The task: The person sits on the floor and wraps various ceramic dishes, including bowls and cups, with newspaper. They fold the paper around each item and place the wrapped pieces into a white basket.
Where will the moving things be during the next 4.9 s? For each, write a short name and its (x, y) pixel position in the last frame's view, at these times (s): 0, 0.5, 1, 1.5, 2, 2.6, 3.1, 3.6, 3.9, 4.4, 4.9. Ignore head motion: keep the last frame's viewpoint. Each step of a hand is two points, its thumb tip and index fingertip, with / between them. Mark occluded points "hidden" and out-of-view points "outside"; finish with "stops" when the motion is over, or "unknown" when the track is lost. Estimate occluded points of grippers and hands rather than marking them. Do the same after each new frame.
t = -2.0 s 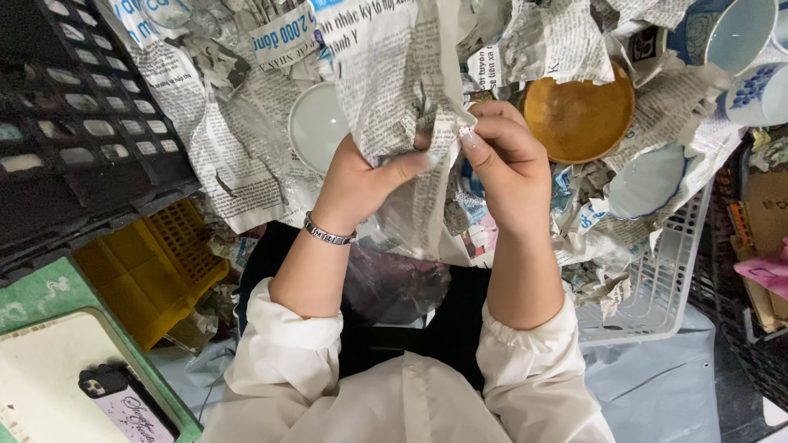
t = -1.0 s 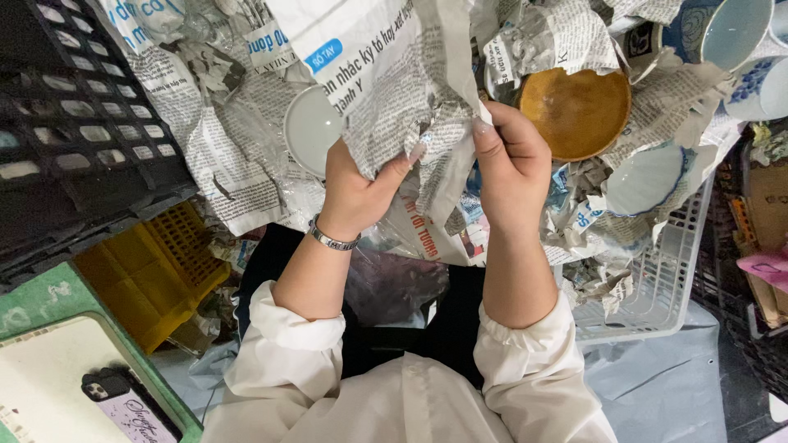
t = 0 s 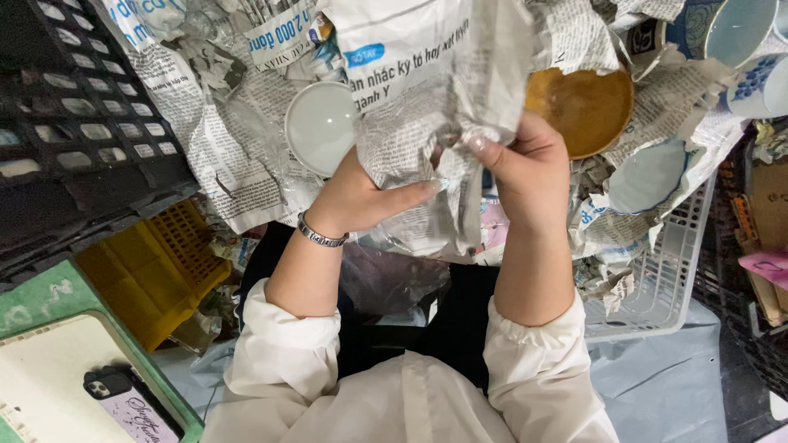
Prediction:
newspaper sheet with blue and black headlines: (425, 111) (452, 197) (428, 191) (433, 170) (437, 147) (418, 137) (413, 147) (388, 130) (414, 146) (446, 122) (443, 124)
left hand: (435, 193)/(432, 133) (391, 166)/(417, 173) (400, 128)/(417, 89) (411, 147)/(384, 66) (413, 147)/(387, 88) (384, 132)/(404, 95) (433, 156)/(438, 119) (366, 119)/(373, 111) (414, 144)/(418, 118) (438, 174)/(394, 95) (441, 187)/(422, 151)
right hand: (475, 142)/(478, 109) (500, 152)/(503, 150) (486, 157)/(480, 162) (502, 149)/(534, 79) (453, 161)/(519, 51) (446, 143)/(461, 93) (452, 162)/(441, 124) (437, 165)/(444, 147) (435, 182)/(448, 144) (501, 162)/(477, 132) (459, 184)/(464, 144)

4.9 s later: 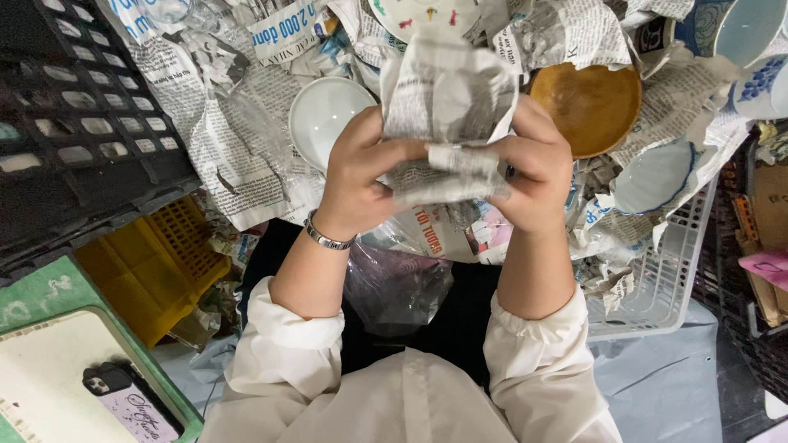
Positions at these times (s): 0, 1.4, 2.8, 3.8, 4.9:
newspaper sheet with blue and black headlines: (448, 123) (348, 154) (323, 113) hidden hidden
small white bowl: (327, 121) (329, 97) (340, 83) (334, 115) (334, 115)
left hand: (445, 186)/(427, 150) (332, 165)/(333, 136) (294, 112)/(293, 75) (321, 91)/(311, 65) (395, 116)/(396, 95)
right hand: (463, 184)/(469, 144) (391, 148)/(362, 123) (380, 133)/(380, 122) (400, 156)/(401, 115) (528, 82)/(549, 41)

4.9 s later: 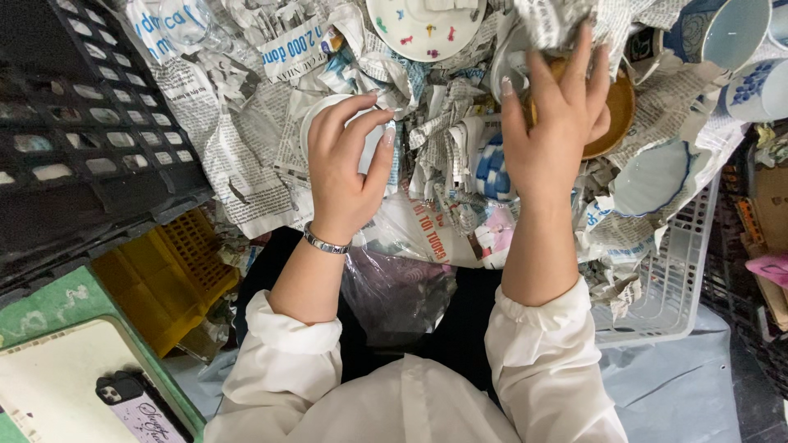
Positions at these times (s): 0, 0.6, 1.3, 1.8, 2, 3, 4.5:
newspaper sheet with blue panel and yellow photo: hidden hidden outside (440, 151) (431, 102) (433, 106) (329, 78)
left hand: (388, 135)/(388, 116) (414, 127)/(415, 105) (406, 120)/(410, 100) (407, 139)/(392, 81) (368, 124)/(377, 87) (345, 160)/(370, 107) (266, 123)/(297, 86)
right hand: (512, 99)/(528, 61) (560, 41)/outside outside (468, 200)/(468, 195) (436, 205)/(441, 192) (445, 211)/(462, 194) (531, 140)/(551, 131)

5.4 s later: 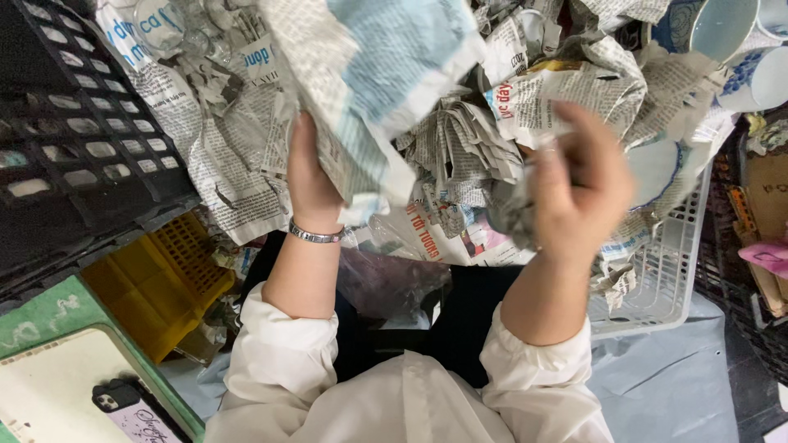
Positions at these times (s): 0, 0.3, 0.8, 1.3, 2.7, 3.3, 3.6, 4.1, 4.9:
newspaper sheet with blue panel and yellow photo: (376, 80) (373, 118) (356, 138) (415, 164) (408, 142) (377, 182) (388, 222) (409, 153) (417, 150)
small crumpled newspaper scrap: (515, 209) (494, 199) (461, 182) (492, 203) hidden (572, 241) (456, 211) hidden hidden
left hand: (302, 120)/(330, 85) (330, 126)/(354, 103) (324, 156)/(351, 124) (336, 169)/(388, 116) (367, 133)/(350, 97) (331, 139)/(324, 137) (374, 171)/(343, 171) (374, 148)/(309, 50) (358, 126)/(267, 44)
right hand: (539, 139)/(556, 102) (466, 143)/(481, 101) (454, 175)/(447, 122) (471, 153)/(488, 101) (488, 154)/(476, 139) (565, 224)/(547, 144) (429, 238)/(431, 167) (462, 160)/(456, 146) (475, 143)/(474, 130)

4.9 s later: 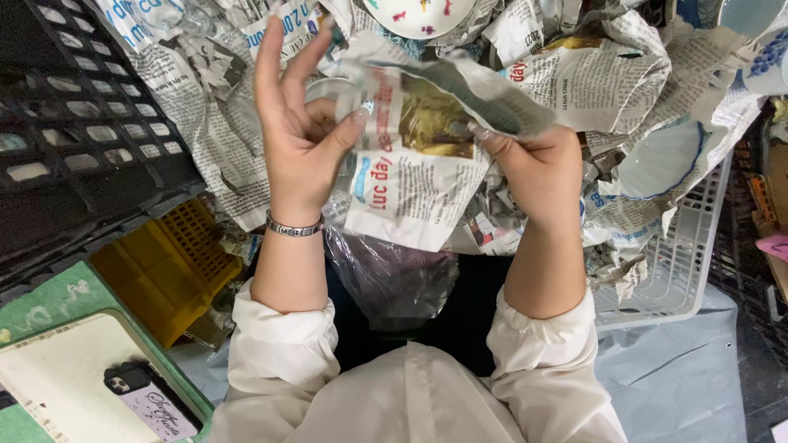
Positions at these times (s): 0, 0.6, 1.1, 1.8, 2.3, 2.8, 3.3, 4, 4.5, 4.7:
newspaper sheet with blue panel and yellow photo: (425, 141) (455, 109) (502, 86) (456, 68) (488, 67) (412, 98) (412, 105) (438, 149) (468, 127) (468, 168)
small crumpled newspaper scrap: hidden hidden hidden hidden hidden hidden hidden (521, 172) (522, 195) (536, 216)
left hand: (365, 116)/(271, 30) (376, 132)/(331, 52) (360, 162)/(341, 54) (414, 131)/(405, 96) (406, 129)/(400, 113) (382, 116)/(392, 104) (358, 117)/(388, 94) (430, 164)/(434, 128) (430, 171)/(435, 141) (420, 199)/(436, 171)
right hand: (485, 134)/(484, 120) (511, 117)/(506, 138) (556, 104)/(541, 145) (514, 122)/(528, 103) (555, 104)/(529, 142) (478, 134)/(472, 123) (469, 129)/(449, 98) (511, 159)/(509, 84) (513, 130)/(536, 83) (532, 181)/(542, 93)

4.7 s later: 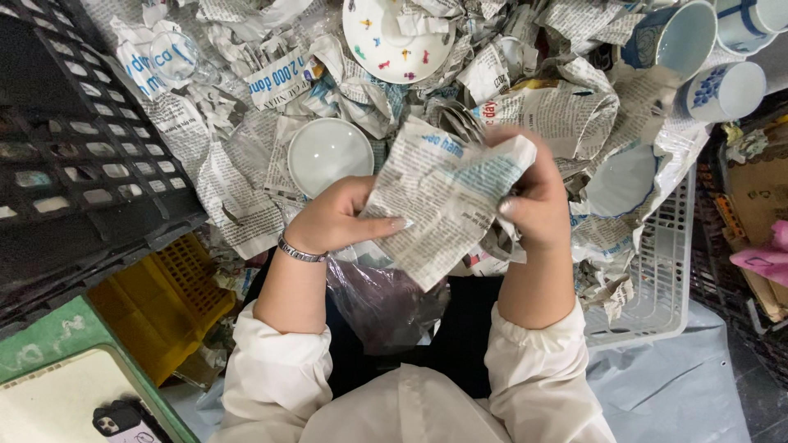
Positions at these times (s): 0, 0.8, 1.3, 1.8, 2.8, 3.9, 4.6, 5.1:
small white bowl: (330, 155) (330, 155) (330, 155) (330, 155) (330, 155) (348, 139) (343, 161) (354, 161)
newspaper sheet with blue panel and yellow photo: (441, 197) (423, 176) (418, 178) (423, 131) (401, 172) (304, 146) (282, 154) (294, 157)
small crumpled newspaper scrap: (505, 236) (493, 215) (499, 209) (483, 205) (450, 215) hidden hidden (481, 205)
left hand: (400, 226)/(414, 201) (376, 190)/(386, 143) (359, 164)/(359, 110) (359, 151)/(344, 107) (391, 175)/(363, 104) (267, 134)/(282, 125) (280, 135)/(268, 121) (468, 233)/(456, 169)
right hand: (496, 204)/(499, 130) (486, 190)/(495, 126) (502, 187)/(506, 171) (486, 172)/(478, 107) (458, 164)/(434, 136) (373, 162)/(372, 150) (352, 218)/(348, 189) (576, 158)/(550, 147)

